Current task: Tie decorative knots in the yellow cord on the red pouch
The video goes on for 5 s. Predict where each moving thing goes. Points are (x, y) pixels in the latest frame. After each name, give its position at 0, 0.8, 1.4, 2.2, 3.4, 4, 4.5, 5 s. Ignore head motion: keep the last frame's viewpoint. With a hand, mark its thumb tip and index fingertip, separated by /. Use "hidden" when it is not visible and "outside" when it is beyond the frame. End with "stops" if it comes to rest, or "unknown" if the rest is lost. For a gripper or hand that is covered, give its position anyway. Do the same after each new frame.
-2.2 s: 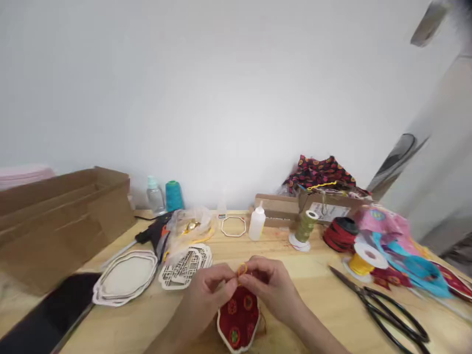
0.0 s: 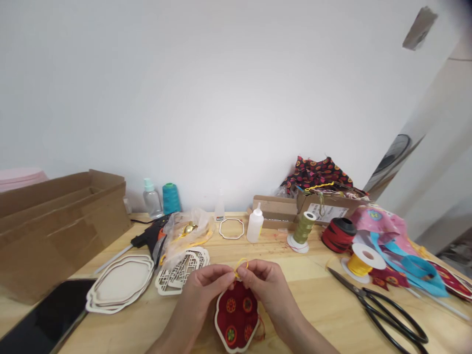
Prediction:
left hand: (235, 275)/(236, 277) (233, 273)/(234, 274) (234, 277)/(233, 279) (235, 272)/(241, 280) (229, 271)/(229, 288) (231, 275)/(227, 295) (236, 281)/(226, 305) (240, 286)/(246, 284)
right hand: (238, 268)/(238, 282) (234, 278)/(233, 276) (237, 274)/(233, 280) (238, 280)/(239, 281) (245, 268)/(241, 270) (237, 281)/(237, 279) (236, 282)/(234, 288) (240, 273)/(241, 283)

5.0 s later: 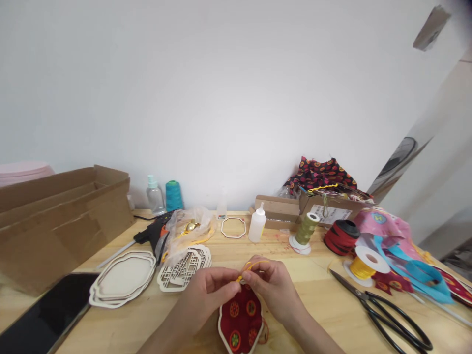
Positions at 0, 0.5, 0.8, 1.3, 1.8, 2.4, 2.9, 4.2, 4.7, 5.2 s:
left hand: (242, 285)/(248, 284) (241, 279)/(244, 282) (239, 283)/(243, 292) (237, 281)/(239, 292) (237, 277)/(241, 283) (237, 281)/(241, 286) (239, 281)/(243, 286) (235, 282)/(232, 291) (235, 279)/(233, 285) (237, 284)/(237, 288)
right hand: (242, 272)/(243, 283) (241, 275)/(241, 283) (238, 279)/(238, 285) (238, 278)/(238, 285) (241, 274)/(240, 282) (240, 274)/(237, 280) (238, 277)/(237, 283) (242, 275)/(239, 279) (237, 280)/(231, 284) (241, 285)/(236, 283)

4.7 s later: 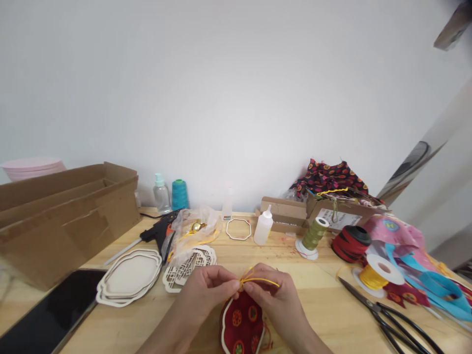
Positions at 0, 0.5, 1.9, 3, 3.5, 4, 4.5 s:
red patterned pouch with wooden frame: (243, 324) (243, 326) (242, 325) (244, 325) (238, 319) (243, 324) (232, 318)
left hand: (242, 283)/(240, 289) (245, 288)/(244, 293) (244, 284)/(241, 287) (245, 286)/(241, 284) (240, 281)/(235, 283) (246, 287)/(245, 280) (239, 279)/(234, 275)

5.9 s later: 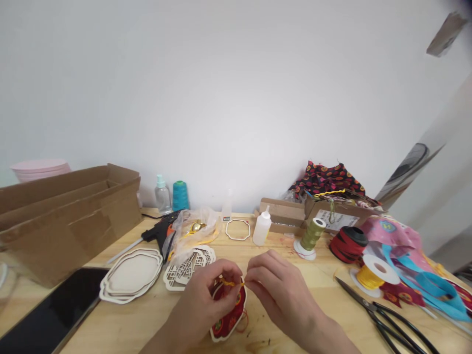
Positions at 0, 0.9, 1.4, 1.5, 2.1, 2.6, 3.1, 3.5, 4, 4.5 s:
red patterned pouch with wooden frame: (229, 310) (236, 318) (237, 319) (239, 322) (234, 315) (233, 317) (232, 314) (230, 312) (235, 317) (231, 314)
yellow cord: (239, 282) (244, 284) (246, 279) (248, 283) (243, 278) (241, 279) (245, 277) (242, 273) (248, 282) (242, 271)
left hand: (237, 286)/(240, 285) (243, 284)/(246, 296) (248, 282)/(244, 293) (249, 286)/(245, 295) (241, 279)/(240, 287) (240, 275)/(241, 285) (239, 277)/(243, 285) (234, 270)/(237, 277) (245, 283)/(247, 296) (236, 272)/(240, 274)
right hand: (251, 278)/(247, 287) (253, 280)/(249, 288) (260, 273)/(256, 281) (261, 272)/(257, 279) (252, 280)/(252, 290) (244, 293)/(243, 296) (245, 269)/(246, 277) (243, 276)/(237, 279) (250, 268)/(250, 278) (241, 274)/(240, 283)

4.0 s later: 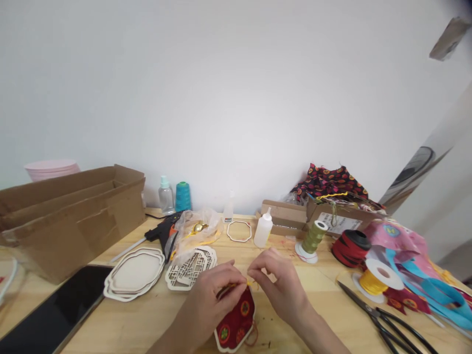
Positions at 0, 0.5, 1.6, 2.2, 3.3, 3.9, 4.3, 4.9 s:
yellow cord: (248, 283) (242, 272) (246, 276) (239, 281) (240, 278) (241, 273) (241, 275) (241, 284)
left hand: (245, 285)/(247, 297) (236, 272)/(240, 275) (237, 280)/(242, 279) (238, 281)/(241, 288) (239, 279)/(243, 280) (239, 277)/(239, 276) (241, 276)/(243, 278) (239, 286)/(245, 288)
right hand: (250, 269)/(250, 279) (241, 275)/(240, 285) (245, 275)/(243, 285) (244, 282)/(242, 289) (248, 276)/(246, 282) (248, 281)/(242, 280) (247, 279)/(242, 283) (242, 274)/(247, 286)

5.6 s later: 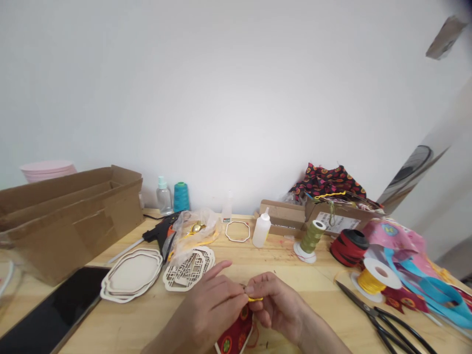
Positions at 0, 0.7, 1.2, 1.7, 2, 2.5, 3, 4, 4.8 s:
red patterned pouch with wooden frame: (235, 325) (239, 321) (239, 324) (239, 330) (241, 330) (237, 335) (236, 329) stops
yellow cord: (252, 299) (241, 276) (241, 275) (240, 279) (243, 279) (238, 290) (241, 281) stops
left hand: (238, 301)/(250, 306) (242, 280)/(240, 286) (240, 278)/(238, 282) (239, 278)/(233, 291) (243, 281)/(234, 295) (239, 283)/(237, 291) (243, 285)/(242, 292) (239, 279)/(240, 279) (245, 278)/(245, 281)
right hand: (249, 291)/(254, 299) (241, 274)/(242, 284) (245, 282)/(244, 287) (245, 282)/(245, 290) (246, 289)/(246, 298) (248, 279)/(239, 284) (247, 280)/(241, 281) (252, 284)/(247, 278) (247, 274)/(245, 281)

